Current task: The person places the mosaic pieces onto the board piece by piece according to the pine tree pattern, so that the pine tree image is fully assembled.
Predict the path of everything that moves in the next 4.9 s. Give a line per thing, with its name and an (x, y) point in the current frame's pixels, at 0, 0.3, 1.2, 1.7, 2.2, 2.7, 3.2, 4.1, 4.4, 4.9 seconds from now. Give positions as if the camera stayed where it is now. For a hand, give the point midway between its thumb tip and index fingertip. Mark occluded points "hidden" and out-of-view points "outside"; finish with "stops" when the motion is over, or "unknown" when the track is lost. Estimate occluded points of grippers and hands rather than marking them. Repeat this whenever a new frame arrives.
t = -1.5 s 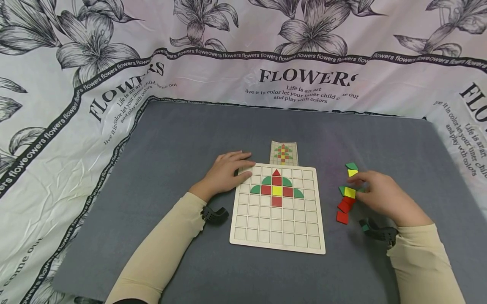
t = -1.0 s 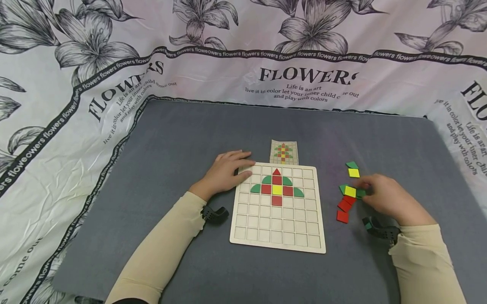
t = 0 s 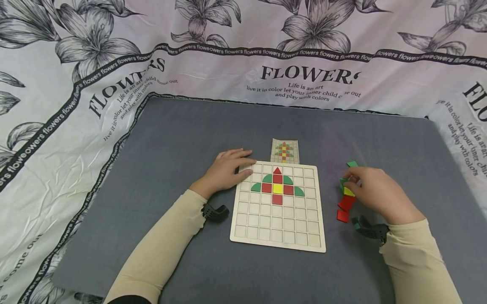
green quarter-circle mosaic piece: (345, 181) (326, 179) (286, 191) (264, 198) stops
right hand: (344, 183) (324, 182) (279, 192) (268, 198) (269, 199) (268, 199) (271, 198) (311, 166) (333, 159) (349, 161)

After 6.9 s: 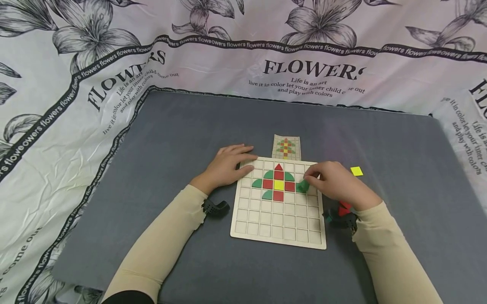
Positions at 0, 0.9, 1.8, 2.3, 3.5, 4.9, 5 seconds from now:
green quarter-circle mosaic piece: (303, 186) (290, 197) stops
yellow square mosaic piece: (352, 188) (352, 188) (352, 188) hidden (351, 187) (295, 198) (289, 201)
right hand: (307, 180) (290, 193) (296, 197) (305, 188) (352, 186) (298, 201) (293, 203)

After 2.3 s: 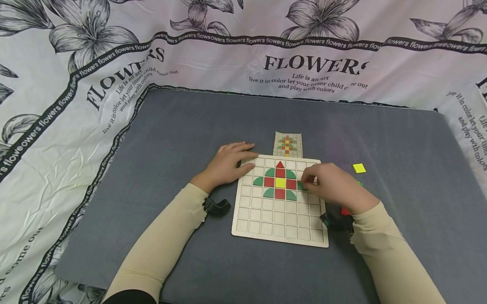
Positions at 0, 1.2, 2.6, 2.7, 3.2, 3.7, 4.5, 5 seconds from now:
yellow square mosaic piece: hidden (354, 184) (297, 196) (291, 199) (279, 207) stops
right hand: (306, 186) (355, 183) (300, 199) (294, 201) (284, 210) (283, 212) (291, 206) (317, 196)

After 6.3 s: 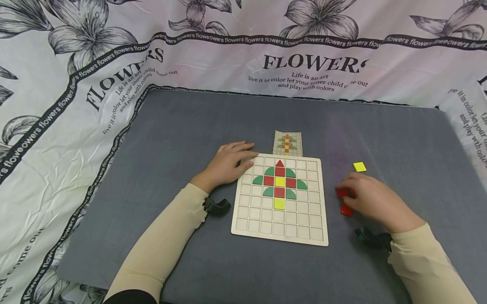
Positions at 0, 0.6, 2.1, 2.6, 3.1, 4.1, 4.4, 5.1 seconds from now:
red square mosaic piece: (342, 193) (328, 184) (268, 202) stops
right hand: (343, 195) (327, 188) (270, 206) (273, 202) (298, 193) (346, 192) (351, 193) (353, 195)

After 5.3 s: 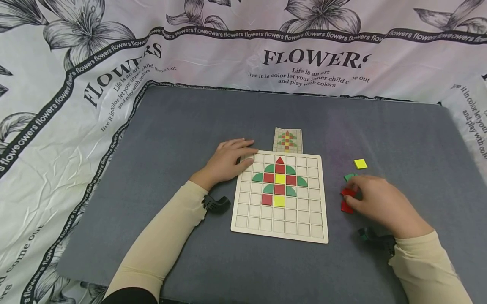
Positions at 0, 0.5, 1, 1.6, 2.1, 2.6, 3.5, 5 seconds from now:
red square mosaic piece: (348, 193) (316, 196) (293, 201) (291, 203) hidden hidden (291, 202) (291, 202)
right hand: (347, 193) (317, 199) (295, 206) (290, 208) (273, 206) (277, 205) (334, 181) (339, 183)

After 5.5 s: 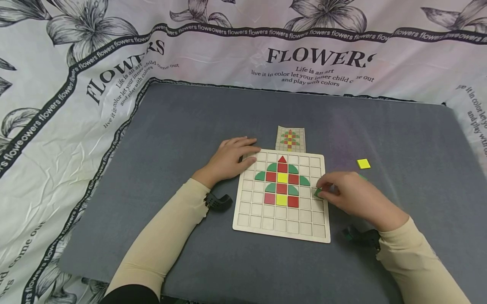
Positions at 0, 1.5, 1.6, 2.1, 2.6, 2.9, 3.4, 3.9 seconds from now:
green quarter-circle mosaic piece: (318, 192) hidden hidden (305, 204) stops
right hand: (321, 193) (293, 204) (293, 204) (307, 194) (348, 175) (361, 179) (361, 181) (356, 185)

